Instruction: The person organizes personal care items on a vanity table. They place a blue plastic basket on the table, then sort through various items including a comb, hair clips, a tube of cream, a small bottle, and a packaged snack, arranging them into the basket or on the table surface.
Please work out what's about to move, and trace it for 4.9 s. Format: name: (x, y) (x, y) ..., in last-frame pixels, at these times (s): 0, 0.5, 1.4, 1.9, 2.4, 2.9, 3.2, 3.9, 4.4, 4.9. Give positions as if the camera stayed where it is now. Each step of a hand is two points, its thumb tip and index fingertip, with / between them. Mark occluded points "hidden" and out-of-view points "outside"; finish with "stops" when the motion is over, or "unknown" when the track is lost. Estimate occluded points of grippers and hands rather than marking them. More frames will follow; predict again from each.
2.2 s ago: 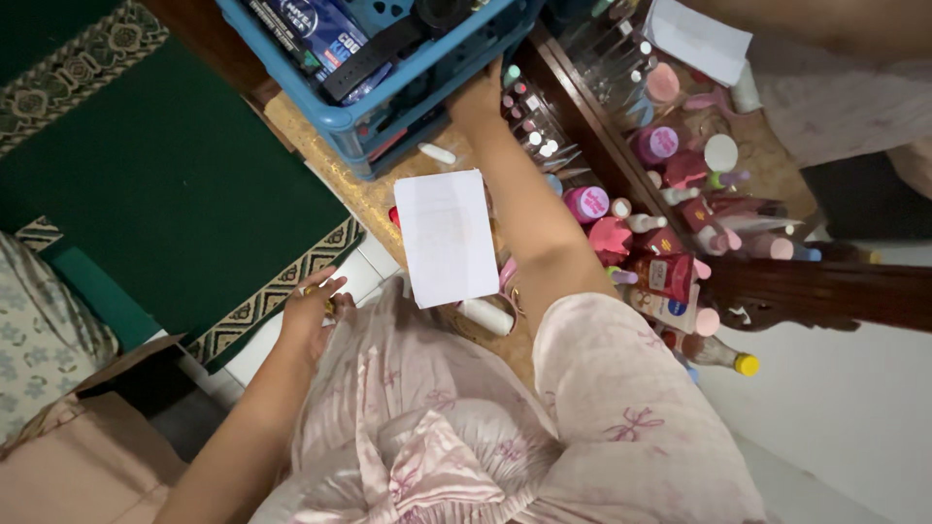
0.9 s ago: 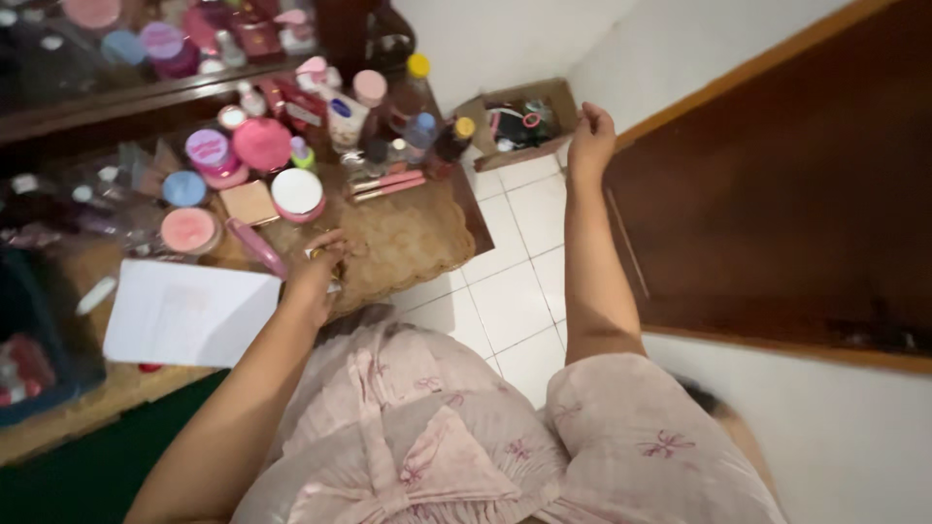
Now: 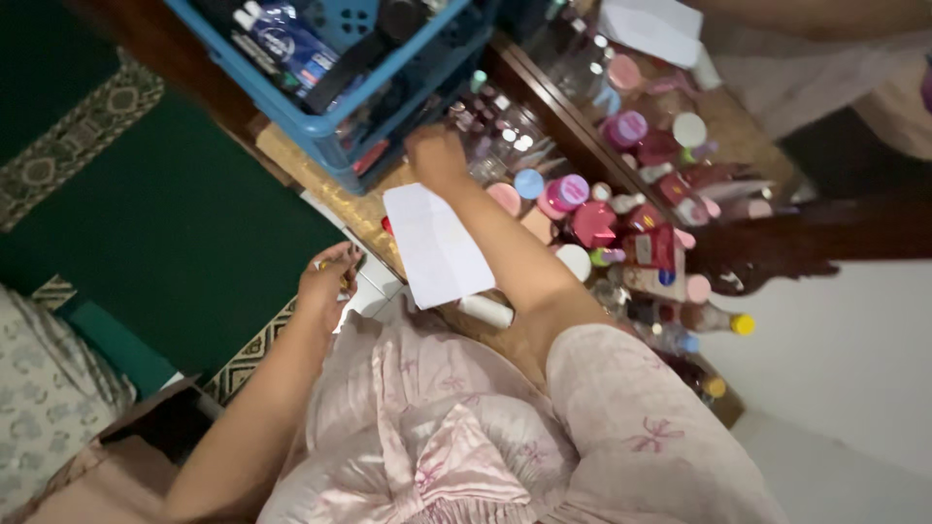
small red and white packet: hidden hidden hidden (415, 197) (417, 230) (408, 224) hidden hidden hidden hidden
yellow and green sachets: (345, 282) (325, 295) (331, 290) (348, 248) (379, 244) (382, 259) (365, 264) (368, 257) (372, 254) (339, 279)
left hand: (350, 257)/(348, 244) (330, 272)/(330, 261) (335, 267)/(335, 258) (368, 232)/(369, 224) (405, 234)/(404, 228) (397, 237)/(399, 229) (375, 240)/(372, 231) (375, 236)/(372, 232) (377, 231)/(376, 224) (416, 269)/(411, 270)
right hand: (414, 152)/(415, 150) (415, 90)/(414, 77) (419, 92)/(410, 71) (432, 198)/(430, 192) (431, 233)/(432, 227) (427, 217)/(429, 213) (416, 133)/(410, 127) (401, 103)/(395, 78) (410, 104)/(407, 89) (476, 251)/(485, 226)

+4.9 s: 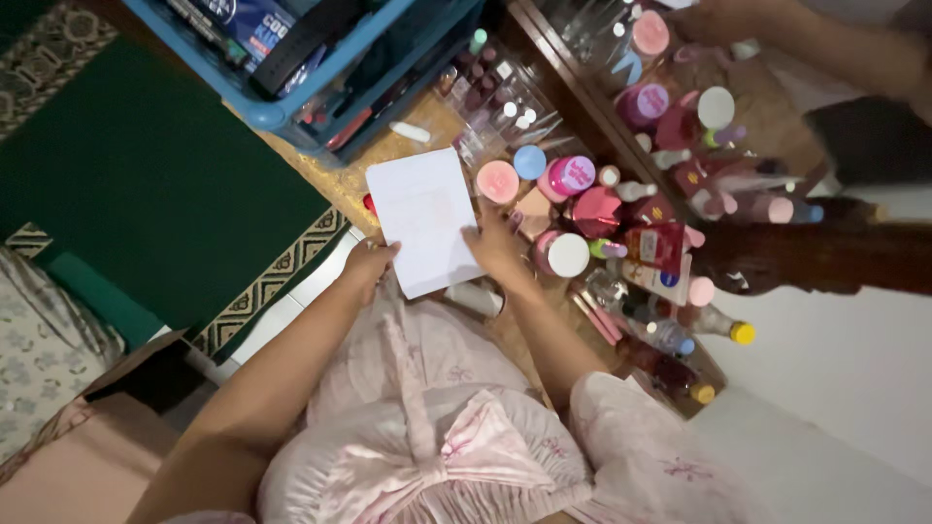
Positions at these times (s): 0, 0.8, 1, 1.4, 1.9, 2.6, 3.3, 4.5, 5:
white paper sheets: (425, 221) (315, 247) (310, 245) (324, 242) (338, 245) (350, 245) (338, 251) (346, 259) (455, 244)
pink lint roller: (481, 288) (481, 288) (481, 288) (481, 288) (481, 288) (425, 106) hidden hidden hidden
yellow and green sachets: (314, 261) (258, 303) (263, 307) (280, 307) (287, 306) (302, 305) (294, 309) (287, 296) (338, 287)
left hand: (400, 247)/(395, 246) (283, 283)/(279, 278) (283, 287)/(278, 282) (297, 284)/(289, 279) (310, 283)/(301, 277) (321, 280)/(316, 279) (311, 285)/(306, 285) (311, 289)/(310, 280) (335, 260)/(353, 244)
right hand: (463, 232)/(474, 203) (448, 248)/(463, 214) (425, 274)/(458, 208) (436, 259)/(454, 215) (525, 248)/(518, 238) (463, 147)/(461, 133) (412, 93)/(408, 80) (388, 252)/(381, 244) (480, 258)/(477, 242)

